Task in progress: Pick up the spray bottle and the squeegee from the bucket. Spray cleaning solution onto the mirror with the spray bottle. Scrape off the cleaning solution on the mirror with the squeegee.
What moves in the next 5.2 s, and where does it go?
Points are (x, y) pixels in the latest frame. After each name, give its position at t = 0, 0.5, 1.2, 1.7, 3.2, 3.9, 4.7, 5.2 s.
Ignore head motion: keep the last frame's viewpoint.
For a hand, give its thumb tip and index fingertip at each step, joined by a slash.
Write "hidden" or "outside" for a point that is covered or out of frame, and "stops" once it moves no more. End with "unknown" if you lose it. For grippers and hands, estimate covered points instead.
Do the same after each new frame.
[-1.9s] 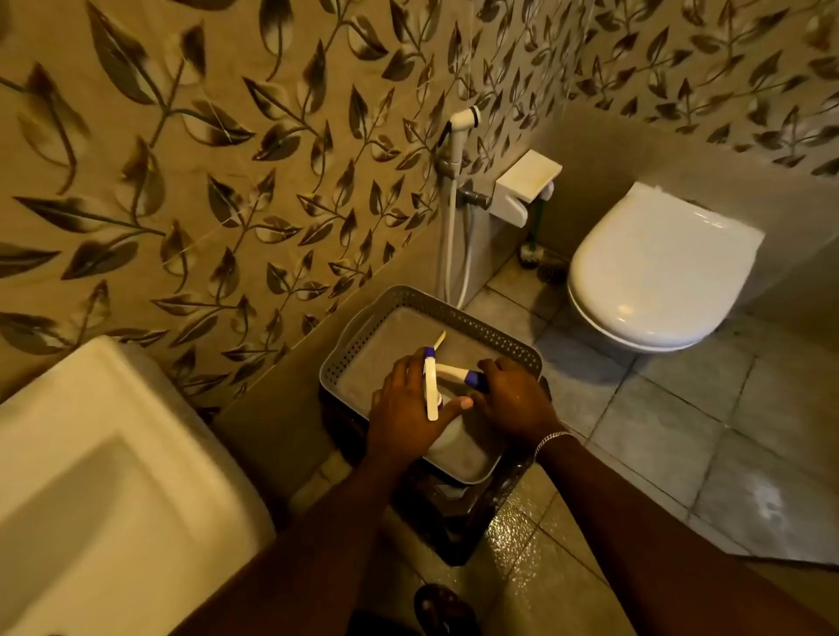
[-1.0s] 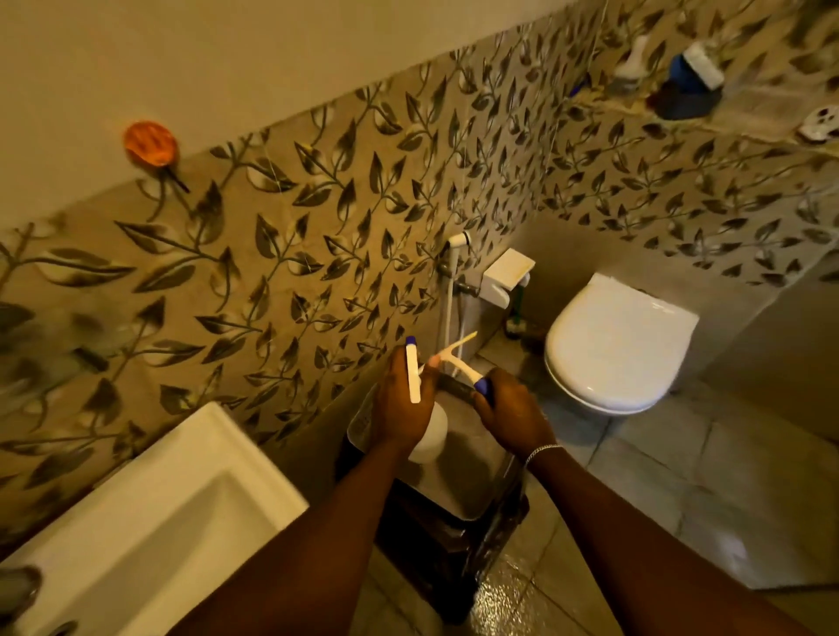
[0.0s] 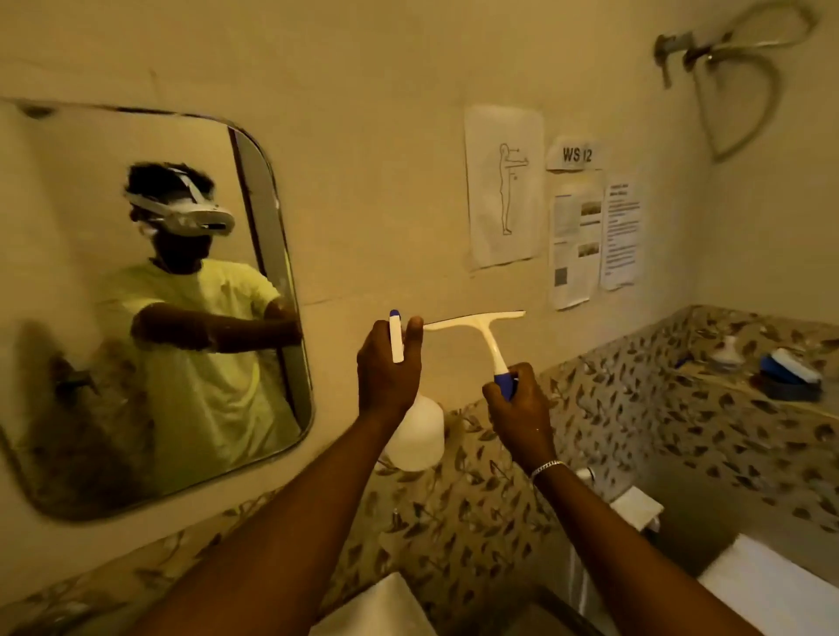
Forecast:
white spray bottle with blue nozzle: (413, 409) (191, 378) (61, 447) (90, 539) outside outside (119, 481) (196, 477)
white squeegee with blue grip: (496, 354) (333, 244) (243, 217) (240, 246) outside (87, 503) (269, 500) (339, 487)
left hand: (415, 319)/(407, 340) (153, 246)/(168, 263) (23, 306)/(45, 322) (79, 414)/(95, 440) (7, 514)/(38, 538) outside/(3, 514) (102, 359)/(119, 365) (183, 367)/(194, 378)
right hand: (486, 385)/(499, 386) (335, 268)/(326, 284) (249, 240)/(230, 258) (247, 272)/(235, 293) outside (86, 536)/(79, 537) (267, 525)/(261, 522) (340, 504)/(321, 522)

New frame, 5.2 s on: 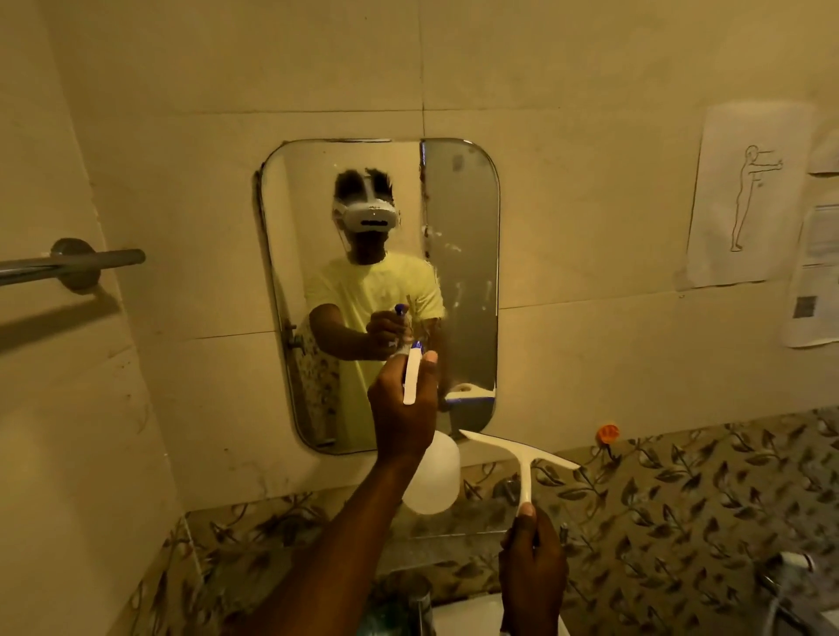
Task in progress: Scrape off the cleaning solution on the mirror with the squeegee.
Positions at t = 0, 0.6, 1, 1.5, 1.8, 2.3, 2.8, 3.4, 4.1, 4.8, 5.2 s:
white spray bottle with blue nozzle: (427, 446) (452, 527) (449, 572) (406, 542) (386, 541) (371, 517) (369, 516) (388, 506) (377, 505) (398, 458) (413, 564)
white squeegee with blue grip: (526, 488) (550, 503) (559, 500) (442, 208) (396, 170) (421, 356) (448, 465) (478, 163) (490, 436) (512, 470) (533, 469)
left hand: (428, 353)/(428, 363) (454, 432)/(453, 445) (450, 471)/(453, 486) (404, 456)/(407, 466) (386, 462)/(387, 477) (377, 428)/(379, 439) (376, 423)/(379, 431) (398, 415)/(399, 426) (390, 412)/(389, 426) (402, 363)/(403, 381) (420, 463)/(423, 483)
right hand: (527, 505)/(505, 516) (552, 521)/(527, 541) (560, 520)/(535, 536) (449, 225)/(427, 238) (400, 205)/(400, 198) (422, 379)/(410, 379) (451, 487)/(437, 493) (487, 168)/(477, 184) (495, 456)/(482, 463) (516, 487)/(502, 495) (540, 487)/(520, 501)

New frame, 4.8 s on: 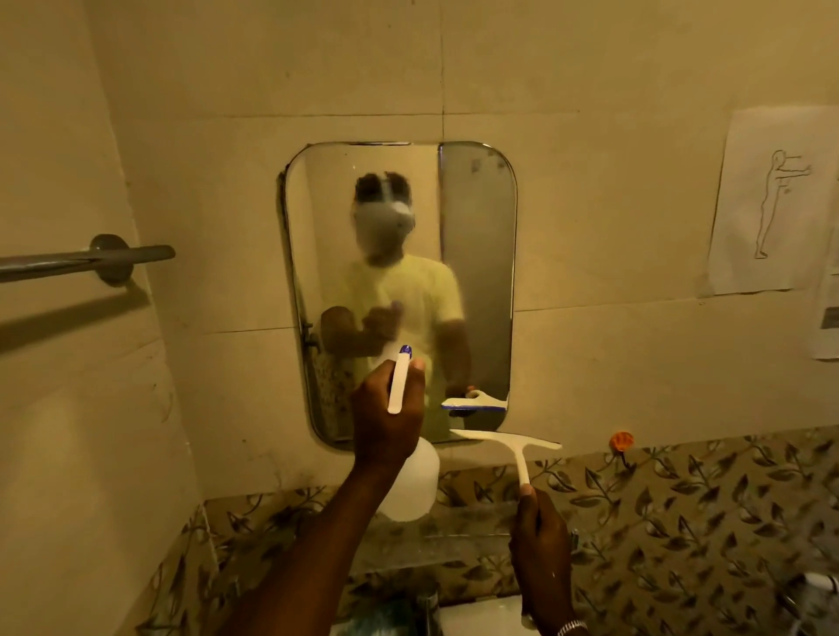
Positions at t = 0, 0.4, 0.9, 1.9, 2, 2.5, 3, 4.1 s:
white spray bottle with blue nozzle: (410, 454) (422, 560) (402, 531) (379, 492) (378, 493) (371, 506) (350, 496) (338, 498)
white squeegee with blue grip: (523, 472) (544, 471) (520, 229) (483, 337) (483, 380) (495, 445) (444, 169) (445, 488)
left hand: (416, 361)/(417, 379) (431, 461)/(433, 481) (414, 445)/(416, 457) (393, 402)/(396, 411) (392, 402)/(395, 412) (385, 413)/(386, 425) (366, 402)/(366, 420) (351, 406)/(352, 415)
right hand: (527, 489)/(512, 497) (550, 490)/(530, 503) (527, 246)/(508, 261) (487, 355)/(474, 370) (487, 400)/(474, 417) (497, 461)/(482, 476) (449, 176)/(433, 189) (444, 504)/(433, 505)

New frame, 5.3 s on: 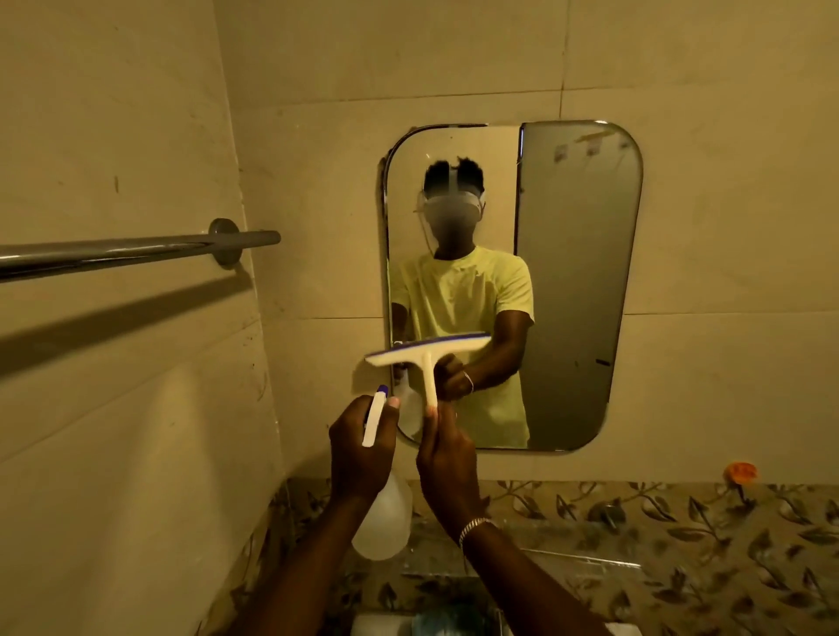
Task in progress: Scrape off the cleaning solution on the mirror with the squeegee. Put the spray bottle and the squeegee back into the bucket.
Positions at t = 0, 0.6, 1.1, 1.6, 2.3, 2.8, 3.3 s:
white spray bottle with blue nozzle: (381, 492) (413, 514) (449, 514) (485, 509) (729, 622) outside outside
white squeegee with blue grip: (430, 389) (557, 479) (546, 505) (578, 454) outside outside outside
left hand: (393, 398)/(394, 411) (427, 422)/(424, 436) (460, 423)/(458, 432) (500, 415)/(499, 421) (766, 530)/(743, 543) outside outside
right hand: (428, 412)/(421, 415) (566, 505)/(561, 501) (554, 525)/(531, 532) (587, 477)/(568, 486) outside outside outside

